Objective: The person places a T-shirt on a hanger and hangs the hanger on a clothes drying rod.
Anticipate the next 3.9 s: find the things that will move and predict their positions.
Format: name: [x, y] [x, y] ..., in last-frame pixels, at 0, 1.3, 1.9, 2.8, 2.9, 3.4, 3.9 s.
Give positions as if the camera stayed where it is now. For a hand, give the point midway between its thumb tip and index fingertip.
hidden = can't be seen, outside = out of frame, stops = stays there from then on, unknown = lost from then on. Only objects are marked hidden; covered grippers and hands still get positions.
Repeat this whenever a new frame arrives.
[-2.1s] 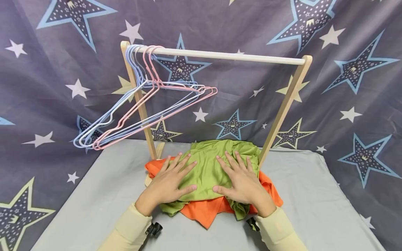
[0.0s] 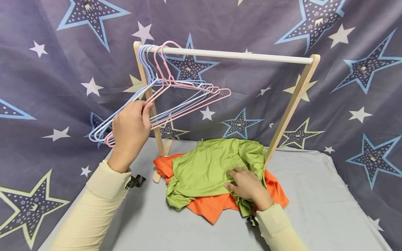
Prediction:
pink wire hanger: [170, 85] [176, 104] [179, 106] [181, 112] [180, 112] [178, 114] [179, 118]
left hand: [145, 105] [151, 127] [154, 128] [155, 134] [154, 134] [153, 136] [153, 140]
right hand: [220, 177] [195, 151] [204, 154] [201, 158] [201, 158] [210, 145] [223, 138]

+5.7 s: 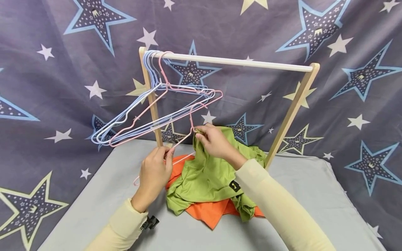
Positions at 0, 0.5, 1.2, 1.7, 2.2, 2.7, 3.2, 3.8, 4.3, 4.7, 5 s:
pink wire hanger: [192, 132] [196, 133] [208, 121] [218, 115] [225, 113] [228, 113] [233, 114] [240, 120] [225, 125] [219, 127] [214, 117]
green T-shirt: [212, 176] [213, 175] [214, 172] [219, 169] [220, 171] [222, 172] [224, 171] [215, 167] [213, 171] [214, 173] [212, 164]
left hand: [168, 150] [172, 150] [170, 151] [194, 157] [189, 163] [200, 161] [194, 170] [168, 156] [180, 147] [192, 146] [187, 135]
right hand: [191, 131] [190, 137] [199, 125] [209, 118] [216, 116] [218, 115] [224, 117] [232, 123] [216, 129] [210, 129] [217, 123]

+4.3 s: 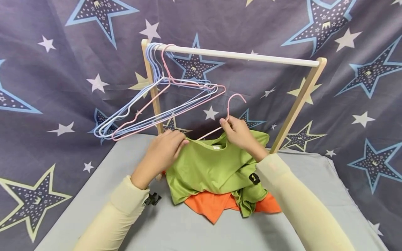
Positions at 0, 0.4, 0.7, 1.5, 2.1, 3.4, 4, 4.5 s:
pink wire hanger: [227, 121] [222, 123] [217, 113] [207, 99] [194, 97] [203, 99] [223, 110] [228, 110]
green T-shirt: [215, 167] [216, 169] [214, 160] [211, 153] [209, 151] [209, 153] [208, 159] [209, 161]
left hand: [183, 142] [194, 142] [189, 131] [178, 115] [170, 116] [177, 119] [184, 133] [171, 146]
right hand: [219, 125] [212, 125] [219, 118] [251, 111] [253, 134] [234, 111] [208, 110] [215, 109]

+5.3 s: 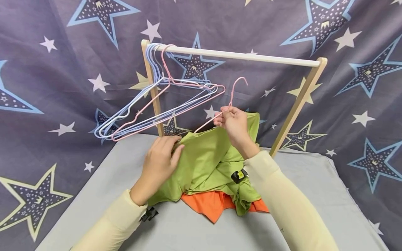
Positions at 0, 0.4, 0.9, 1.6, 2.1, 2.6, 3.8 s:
pink wire hanger: [230, 109] [227, 111] [223, 113] [214, 110] [215, 113] [213, 102] [252, 89]
green T-shirt: [209, 162] [209, 162] [208, 163] [211, 160] [210, 158] [210, 156] [229, 155]
left hand: [177, 141] [178, 142] [179, 143] [173, 138] [171, 141] [175, 137] [202, 150]
right hand: [217, 109] [213, 114] [209, 113] [236, 111] [245, 115] [221, 113] [227, 103]

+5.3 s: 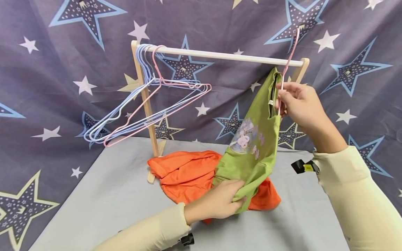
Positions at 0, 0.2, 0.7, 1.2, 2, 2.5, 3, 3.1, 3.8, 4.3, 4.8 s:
pink wire hanger: [283, 80] [284, 82] [285, 91] [286, 99] [281, 99] stops
green T-shirt: [252, 145] [255, 145] [262, 153] [261, 155] [249, 147] [246, 152] [245, 141] stops
left hand: [240, 195] [246, 200] [253, 205] [253, 208] [251, 206] [248, 202] [221, 185] [213, 177] [161, 134] [134, 109] [133, 110]
right hand: [270, 90] [272, 94] [275, 103] [275, 108] [274, 100] [244, 93] [193, 108] [192, 112] [202, 142] [195, 153] [194, 155]

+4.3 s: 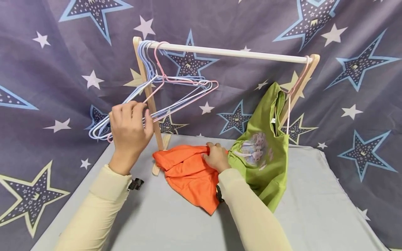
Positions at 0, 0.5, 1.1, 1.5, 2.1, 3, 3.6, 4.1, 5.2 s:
pink wire hanger: [164, 81] [165, 81] [167, 78] [174, 77] [188, 112] [180, 114] [175, 114] [175, 114] [173, 117]
orange T-shirt: [195, 174] [195, 174] [193, 169] [193, 167] [197, 172] [204, 162] [202, 163] [188, 168] [192, 171]
left hand: [142, 107] [141, 108] [146, 112] [152, 116] [164, 143] [158, 144] [154, 145] stops
right hand: [200, 148] [199, 150] [202, 146] [204, 140] [201, 151] [166, 163] [167, 162] [194, 136] [205, 150]

